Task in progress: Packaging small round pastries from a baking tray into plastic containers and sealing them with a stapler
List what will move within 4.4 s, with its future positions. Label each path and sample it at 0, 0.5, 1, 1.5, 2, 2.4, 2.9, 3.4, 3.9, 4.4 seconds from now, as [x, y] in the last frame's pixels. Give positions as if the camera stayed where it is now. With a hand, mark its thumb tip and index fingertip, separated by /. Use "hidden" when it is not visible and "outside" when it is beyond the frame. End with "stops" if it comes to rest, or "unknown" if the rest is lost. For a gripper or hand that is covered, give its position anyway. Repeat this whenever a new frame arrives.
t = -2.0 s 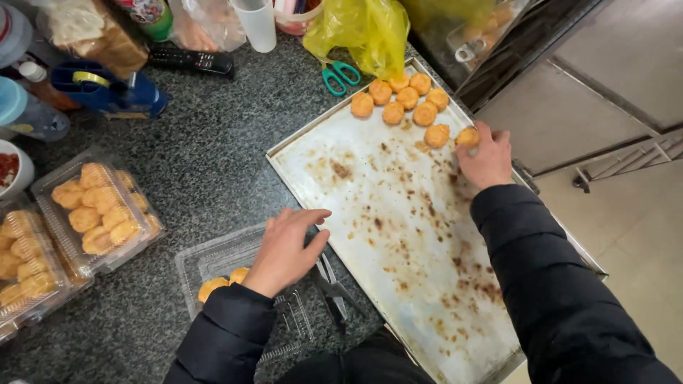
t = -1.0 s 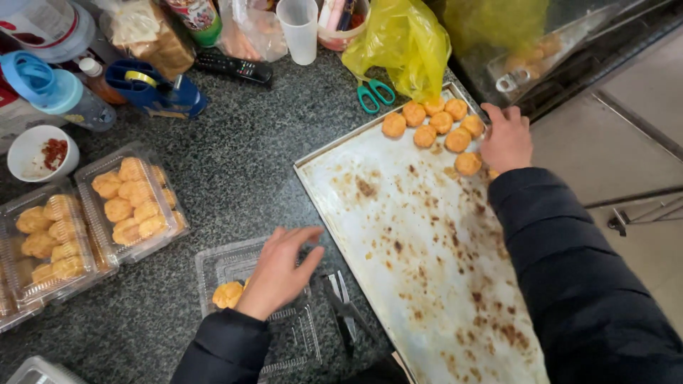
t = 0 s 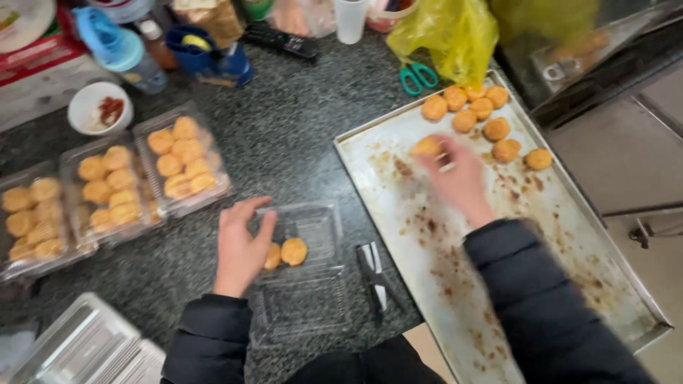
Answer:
small round pastry: [428, 148] [318, 247] [306, 245] stops
small round pastry: [496, 96] [496, 96] [496, 96] [496, 96] [494, 96] [511, 99] [536, 121] [402, 163] [289, 215] [281, 221]
small round pastry: [474, 91] [474, 91] [474, 91] [474, 91] [474, 91] [480, 84] [489, 75] [321, 145] [254, 223] [265, 223]
left hand: [269, 216]/[270, 201] [241, 240]/[240, 228] [358, 179]/[361, 164] [476, 110]/[477, 110] [462, 76]/[467, 70] [470, 107]/[483, 89] [487, 83]/[501, 54] [332, 155]/[318, 129] [257, 235]/[241, 207] [261, 233]/[254, 221]
right hand: [419, 157]/[431, 140] [304, 255]/[313, 234] [445, 156]/[449, 144] [500, 101]/[503, 83] [495, 112]/[495, 86] [501, 109]/[519, 85] [538, 115]/[546, 112] [408, 156]/[406, 155] [275, 221]/[295, 207] [282, 219]/[291, 213]

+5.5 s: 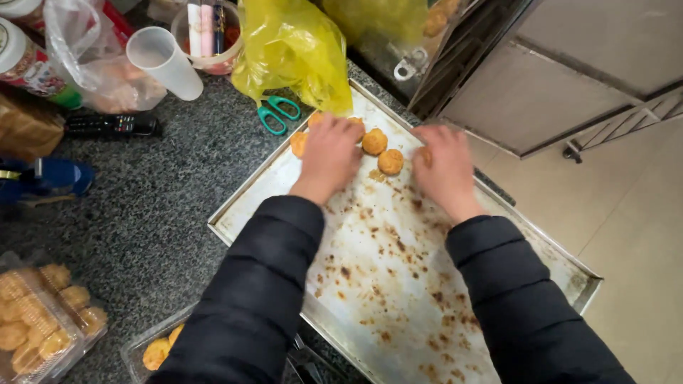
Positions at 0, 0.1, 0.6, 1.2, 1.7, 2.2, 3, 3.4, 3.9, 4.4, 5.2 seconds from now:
clear plastic clamshell container: [158, 347] [158, 347] [158, 347] [158, 347] [158, 347] [158, 347] [158, 347] [158, 347] outside outside outside
black and silver stapler: [304, 363] [304, 363] [304, 363] [304, 363] [304, 363] [304, 363] [304, 363] [304, 363] [291, 350] [305, 375] outside
small round pastry: [424, 158] [426, 158] [425, 161] [344, 241] [237, 330] [219, 345] [213, 315] [209, 324] [210, 326] [210, 326] hidden
small round pastry: [375, 142] [375, 142] [365, 150] [285, 272] [208, 341] [194, 359] [199, 324] [193, 335] [194, 336] [194, 336] hidden
left hand: [358, 150]/[361, 137] [372, 145]/[383, 133] [359, 155]/[362, 143] [287, 290]/[277, 256] [204, 369]/[184, 333] outside/[167, 357] [192, 350]/[177, 323] [172, 368]/[173, 349] outside outside outside
right hand: [421, 156]/[414, 134] [437, 156]/[425, 130] [432, 176]/[418, 154] [341, 252]/[345, 224] [228, 366]/[215, 323] outside/[196, 341] [218, 336]/[203, 322] [216, 355]/[201, 338] outside/[297, 348] outside/[304, 362] outside

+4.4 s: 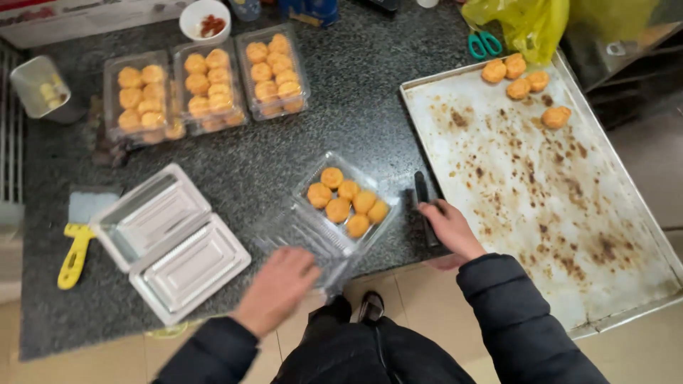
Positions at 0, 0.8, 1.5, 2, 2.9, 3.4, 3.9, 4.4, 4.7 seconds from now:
clear plastic clamshell container: [333, 219] [334, 228] [362, 249] [362, 249] [345, 231] [348, 227] [351, 221] stops
black and silver stapler: [426, 208] [436, 259] [398, 284] [391, 279] [426, 273] [429, 271] [418, 287] [390, 285] [387, 281]
left hand: [300, 279]/[313, 275] [350, 233]/[335, 207] [366, 267]/[370, 237] [365, 267]/[370, 236] [344, 246]/[328, 217] [339, 278]/[337, 278] [369, 274]/[365, 277] stops
right hand: [420, 205]/[428, 201] [456, 246]/[420, 270] [407, 284]/[411, 311] [399, 277]/[406, 306] [416, 271]/[407, 274] [416, 280]/[416, 279] [419, 283]/[417, 320] [395, 282]/[399, 318] [393, 278]/[397, 312]

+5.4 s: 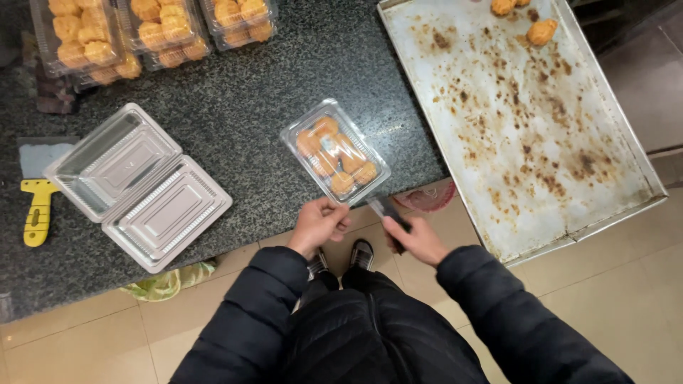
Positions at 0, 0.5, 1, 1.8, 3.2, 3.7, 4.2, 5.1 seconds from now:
clear plastic clamshell container: [335, 154] [328, 155] [294, 189] [290, 189] [285, 188] [284, 189] [277, 185] [323, 13]
black and silver stapler: [390, 218] [416, 204] [417, 203] [374, 219] [354, 212] [364, 158] [358, 148] [358, 148]
left hand: [347, 207]/[345, 212] [292, 196]/[295, 201] [252, 155]/[251, 153] [343, 178]/[331, 186] [339, 172]/[339, 168] [257, 224]/[257, 227] [271, 207]/[264, 203] [315, 81]/[309, 81]
right hand: [381, 221]/[389, 244] [399, 215]/[392, 196] [403, 199]/[393, 205] [375, 206]/[379, 247] [360, 213]/[367, 237] [358, 173]/[381, 154] [305, 184]/[325, 185] [335, 23]/[353, 31]

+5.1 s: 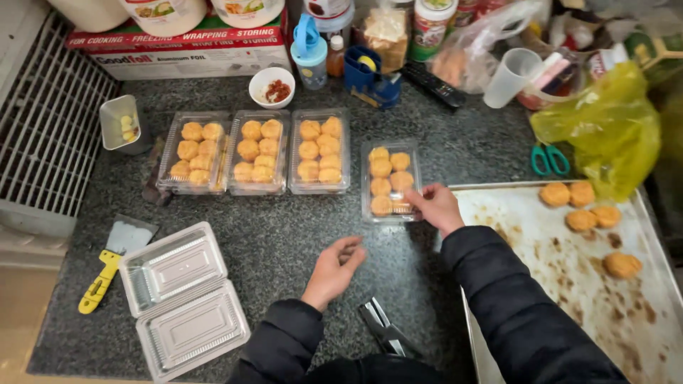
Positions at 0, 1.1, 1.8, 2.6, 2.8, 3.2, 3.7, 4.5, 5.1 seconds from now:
clear plastic clamshell container: [391, 180] [379, 155] stops
black and silver stapler: [387, 331] [387, 331] [387, 331] [387, 331] [387, 331] [387, 331] [387, 331] [411, 322] [435, 325]
clear plastic clamshell container: [182, 299] [182, 299] [188, 292] [189, 291] [190, 291] [167, 308] [156, 305] [319, 287] [349, 271]
left hand: [362, 250]/[358, 241] [320, 263]/[320, 254] [211, 363]/[208, 349] [214, 361]/[214, 345] [212, 350]/[213, 343] [170, 342]/[175, 342] [118, 319]/[131, 311] [313, 357]/[316, 359] [434, 309]/[440, 292]
right hand: [399, 195]/[415, 199] [408, 158]/[423, 163] [279, 294]/[289, 320] [257, 348]/[260, 362] [250, 354]/[255, 366] [201, 368]/[196, 351] [211, 379]/[195, 343] [405, 340]/[427, 319] [565, 282]/[593, 283]

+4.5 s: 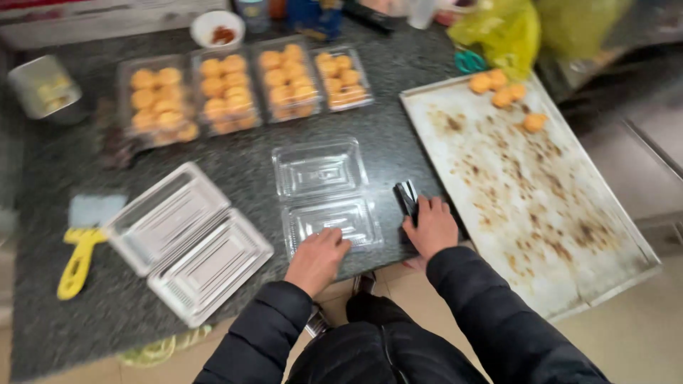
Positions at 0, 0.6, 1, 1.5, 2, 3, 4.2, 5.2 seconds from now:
black and silver stapler: [409, 203] [428, 196] stops
clear plastic clamshell container: [324, 196] [349, 170] stops
small round pastry: [534, 122] [534, 122] [534, 118] [530, 123] [467, 128] [345, 165] hidden [355, 158]
small round pastry: [480, 83] [480, 83] [480, 83] [486, 88] [434, 103] [330, 165] hidden [335, 160]
small round pastry: [496, 79] [496, 79] [496, 79] [496, 79] [496, 79] [496, 79] [492, 82] [372, 130]
small round pastry: [516, 91] [516, 91] [516, 91] [516, 91] [516, 91] [516, 91] [508, 93] [467, 154]
left hand: [340, 250]/[343, 251] [431, 165]/[431, 155] [481, 88]/[479, 73] [489, 87]/[481, 83] [429, 97]/[428, 87] [334, 154]/[335, 140] [494, 84]/[492, 74] [373, 129]/[367, 115]
right hand: [407, 221]/[419, 199] [508, 138]/[525, 133] [529, 118]/[548, 114] [526, 123]/[542, 122] [467, 127]/[472, 123] [351, 157]/[351, 145] [496, 109]/[503, 83] [465, 153]/[469, 147]

